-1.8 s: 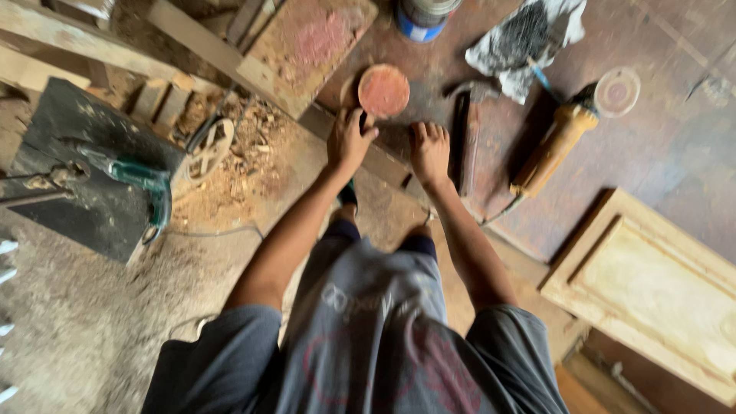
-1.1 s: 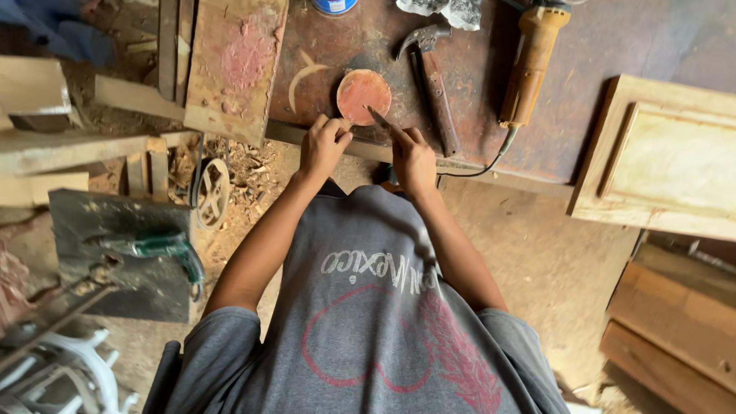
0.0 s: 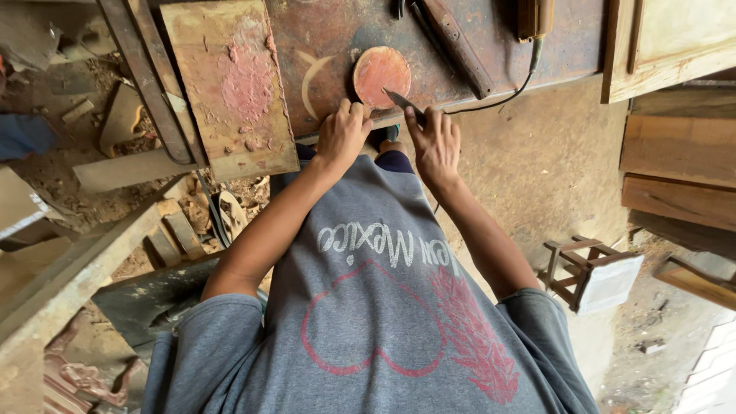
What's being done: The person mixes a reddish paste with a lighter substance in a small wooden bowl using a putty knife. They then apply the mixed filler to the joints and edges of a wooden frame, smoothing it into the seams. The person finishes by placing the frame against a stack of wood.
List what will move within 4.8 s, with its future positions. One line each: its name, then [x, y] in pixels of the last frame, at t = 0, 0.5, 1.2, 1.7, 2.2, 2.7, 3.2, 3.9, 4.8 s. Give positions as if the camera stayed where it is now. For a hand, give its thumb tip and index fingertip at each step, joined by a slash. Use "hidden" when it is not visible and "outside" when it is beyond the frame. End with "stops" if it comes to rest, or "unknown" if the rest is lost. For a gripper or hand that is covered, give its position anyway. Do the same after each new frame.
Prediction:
round wooden mixing bowl with handle: [382, 77] [349, 27] stops
black-handled putty knife: [404, 103] [435, 101] [445, 87] [354, 19] [342, 17] [330, 16] [361, 19] [354, 14] [370, 56]
blue can of red paste: hidden hidden outside [326, 12] [324, 12] [341, 1] outside outside outside
right hand: [425, 130]/[410, 104] [443, 123]/[447, 104] [456, 112]/[462, 92] [373, 43]/[371, 28] [351, 32]/[359, 39] [343, 34]/[340, 12] [368, 50]/[374, 27] [364, 48]/[368, 29] [389, 73]/[382, 62]

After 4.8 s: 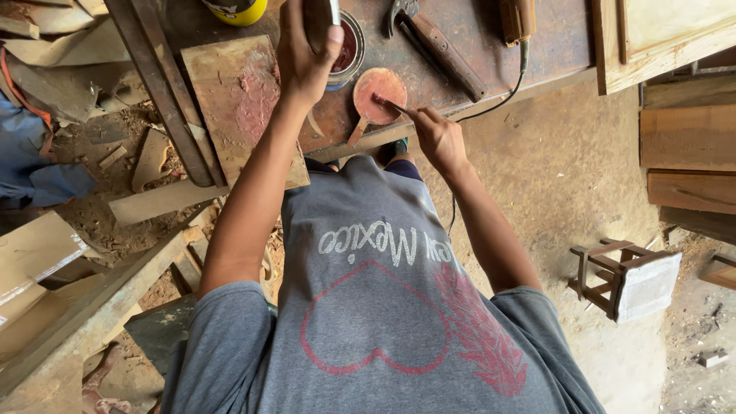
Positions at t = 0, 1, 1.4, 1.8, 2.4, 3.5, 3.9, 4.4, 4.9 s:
black-handled putty knife: [398, 108] [394, 110] [415, 112] [479, 134] [460, 109] hidden hidden hidden [378, 55]
blue can of red paste: [344, 56] [353, 55] [336, 15] outside stops
metal lid stained with red paste: [323, 18] [341, 41] outside hidden hidden hidden hidden hidden hidden
yellow and black can: [237, 9] [237, 9] [237, 9] [237, 9] [310, 49] [358, 72] [371, 72] [385, 58] [342, 21]
metal lid with cream-coated underside: outside outside outside outside [313, 25] [370, 47] [397, 62] [426, 61] outside
left hand: [334, 35]/outside [351, 80]/[340, 3] [336, 24]/outside outside [305, 55]/outside [317, 34]/outside [319, 42]/outside [333, 36]/outside outside
right hand: [417, 121]/[409, 112] [426, 130]/[407, 109] [426, 139]/[426, 114] [478, 155]/[498, 133] [464, 135]/[477, 114] [358, 72]/[359, 62] [358, 72]/[362, 78] [356, 65]/[355, 58] [385, 81]/[391, 64]

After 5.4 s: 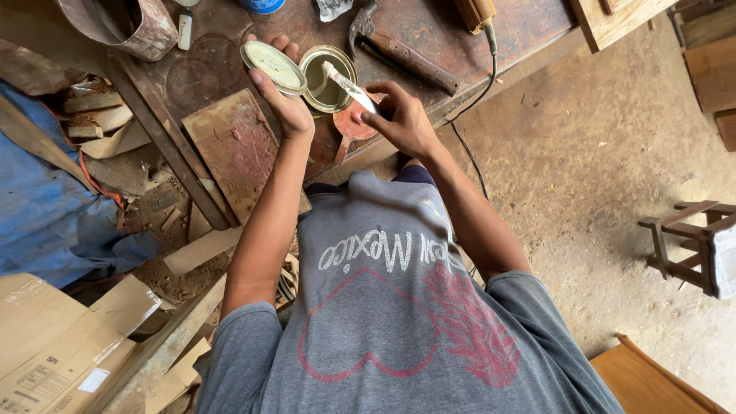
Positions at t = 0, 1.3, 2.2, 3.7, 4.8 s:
round wooden mixing bowl with handle: [357, 120] [357, 120] [357, 120] [335, 108] [334, 109]
black-handled putty knife: [354, 91] [359, 95] [390, 118] [379, 127] [385, 116]
yellow and black can: [327, 79] [316, 94] hidden hidden hidden
left hand: [251, 74]/[253, 36] [279, 65]/[265, 38] unknown
right hand: [366, 116]/[371, 94] [374, 114]/[371, 106] [412, 129]/[403, 117] [398, 134]/[392, 128] [399, 131]/[395, 123]

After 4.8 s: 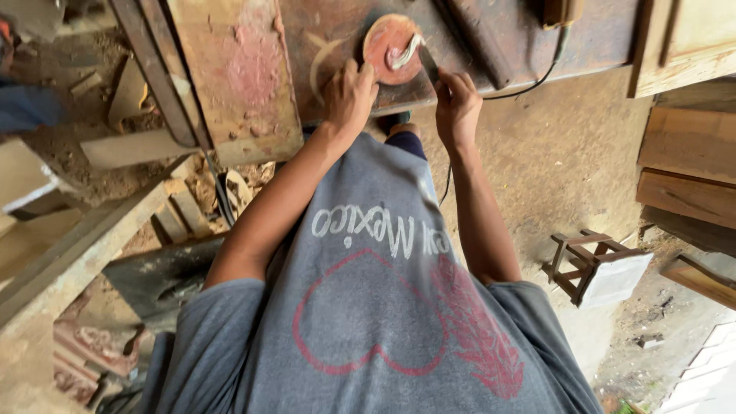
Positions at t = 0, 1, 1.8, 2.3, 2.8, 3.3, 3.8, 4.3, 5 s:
black-handled putty knife: [429, 64] [417, 60] [410, 63] [420, 63] [427, 48] [415, 50] [413, 57] [416, 81] [421, 61]
right hand: [436, 89]/[436, 79] [434, 82]/[427, 73] [433, 66]/[421, 68] [439, 64]/[428, 67] [438, 65]/[427, 68] [436, 62]/[428, 65] [430, 60]/[424, 62] [433, 90]/[431, 79] [436, 78]/[429, 65]

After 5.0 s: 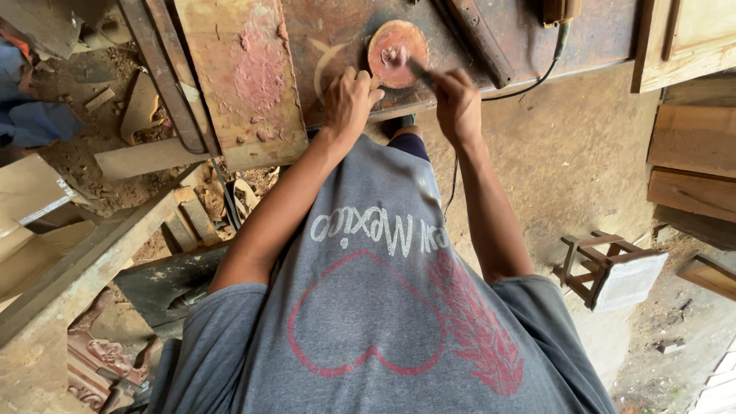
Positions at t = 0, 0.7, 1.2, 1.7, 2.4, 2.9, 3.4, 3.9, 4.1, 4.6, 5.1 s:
black-handled putty knife: [419, 70] [421, 56] [422, 63] [416, 56] [413, 56] [411, 61] [407, 67] [407, 66] [413, 51] [417, 49] [423, 67]
right hand: [434, 87]/[427, 74] [441, 73]/[430, 59] [435, 80]/[419, 70] [437, 67]/[420, 66] [431, 65]/[422, 68] [436, 66]/[418, 67] [432, 67]/[427, 70] [429, 66]/[428, 69] [433, 63]/[421, 62] [437, 58]/[421, 55] [436, 77]/[430, 74]

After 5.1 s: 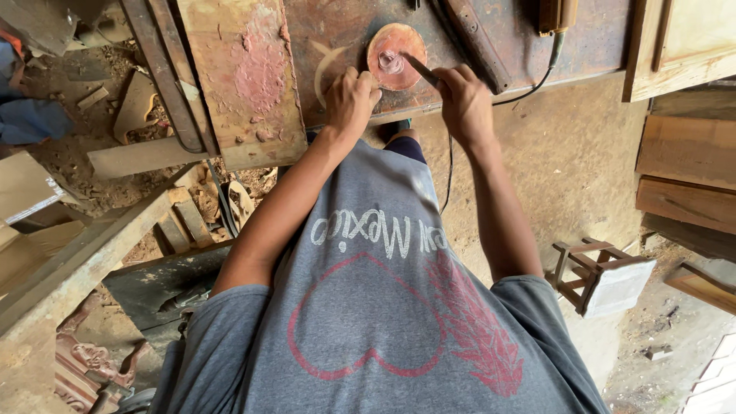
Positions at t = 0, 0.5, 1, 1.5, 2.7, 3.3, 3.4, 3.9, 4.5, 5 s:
black-handled putty knife: [423, 71] [413, 86] [423, 64] [407, 68] [413, 69] [412, 76] [409, 75] [443, 58] [428, 39] [438, 39]
right hand: [436, 82]/[431, 78] [429, 94]/[427, 86] [437, 81]/[431, 69] [423, 73]/[417, 60] [434, 74]/[423, 62] [441, 98]/[419, 76] [433, 107]/[420, 80] [450, 77]/[451, 53] [444, 58]/[436, 49] [450, 53]/[445, 44]

